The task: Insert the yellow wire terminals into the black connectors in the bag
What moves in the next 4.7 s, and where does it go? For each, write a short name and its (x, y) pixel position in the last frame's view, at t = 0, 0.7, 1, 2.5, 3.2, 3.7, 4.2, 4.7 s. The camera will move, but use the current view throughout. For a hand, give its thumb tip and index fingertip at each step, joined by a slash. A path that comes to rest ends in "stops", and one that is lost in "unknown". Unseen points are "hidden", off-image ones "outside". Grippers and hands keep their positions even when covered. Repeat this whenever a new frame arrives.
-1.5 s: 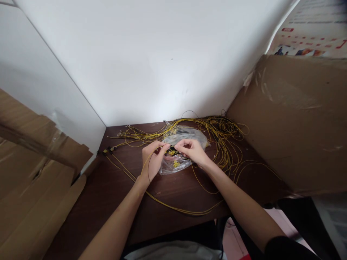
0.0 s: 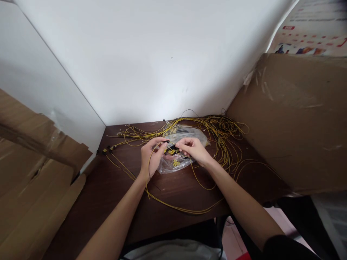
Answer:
yellow and black wire pair with black connector: (149, 165) (162, 170) (161, 170) (141, 164) (139, 164) (144, 164) (147, 166) (153, 174)
left hand: (167, 144)/(168, 141) (172, 147)/(172, 144) (174, 149)/(174, 145) (160, 138)/(162, 137) (160, 139)/(160, 138) (163, 141)/(164, 138) (166, 144)/(168, 140) (169, 146)/(171, 144)

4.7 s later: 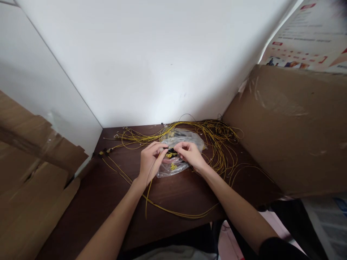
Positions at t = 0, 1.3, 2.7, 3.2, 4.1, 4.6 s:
yellow and black wire pair with black connector: (151, 178) (160, 182) (159, 184) (156, 184) (168, 185) (158, 183)

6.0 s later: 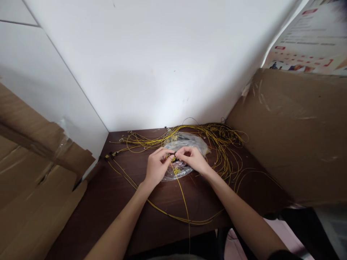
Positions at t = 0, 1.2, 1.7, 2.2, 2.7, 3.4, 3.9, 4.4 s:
yellow and black wire pair with black connector: (181, 189) (181, 189) (179, 190) (169, 190) (176, 190) (180, 192) (181, 193) (186, 192)

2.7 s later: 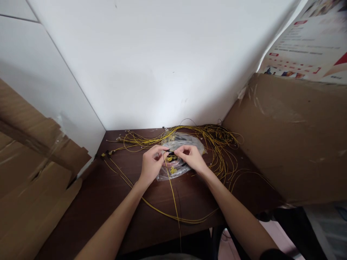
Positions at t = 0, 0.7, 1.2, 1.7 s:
yellow and black wire pair with black connector: (172, 189) (175, 191) (177, 192) (181, 191)

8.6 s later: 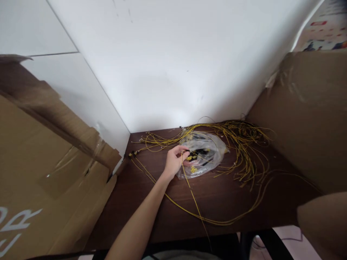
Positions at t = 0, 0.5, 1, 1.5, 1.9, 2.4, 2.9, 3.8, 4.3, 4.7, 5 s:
yellow and black wire pair with black connector: (190, 188) (191, 188) (187, 186) (178, 184) (177, 184) (172, 185) (173, 186) (174, 186) (179, 186) (181, 184) (184, 185)
left hand: (190, 152)/(188, 150) (191, 152)/(189, 150) (188, 151)/(188, 148) (181, 146)/(183, 143) (183, 149)/(183, 143) (181, 147)/(181, 147) (180, 147)/(180, 147) (181, 149)/(181, 146) (184, 150)/(184, 147) (184, 149)/(183, 147) (184, 149)/(183, 150)

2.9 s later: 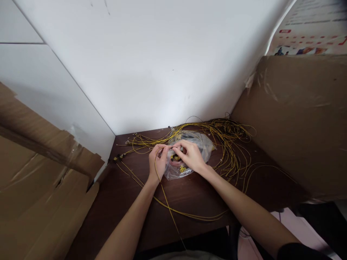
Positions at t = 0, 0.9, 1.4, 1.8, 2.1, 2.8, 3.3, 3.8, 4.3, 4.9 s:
yellow and black wire pair with black connector: (163, 189) (164, 189) (168, 189) (171, 186) (173, 187) (167, 189) (170, 188) (174, 189) stops
left hand: (168, 148)/(169, 149) (170, 150)/(170, 147) (173, 151)/(173, 148) (173, 150)/(172, 148) (172, 150)/(172, 151) (175, 152)/(171, 163) (175, 154)/(173, 157) (175, 155)/(173, 156) (173, 153)/(174, 148) (174, 154)/(175, 149)
right hand: (175, 148)/(173, 149) (176, 149)/(176, 151) (177, 150)/(177, 152) (177, 148)/(177, 151) (178, 148)/(178, 150) (177, 148)/(177, 150) (178, 149)/(178, 151) (178, 150)/(177, 153) stops

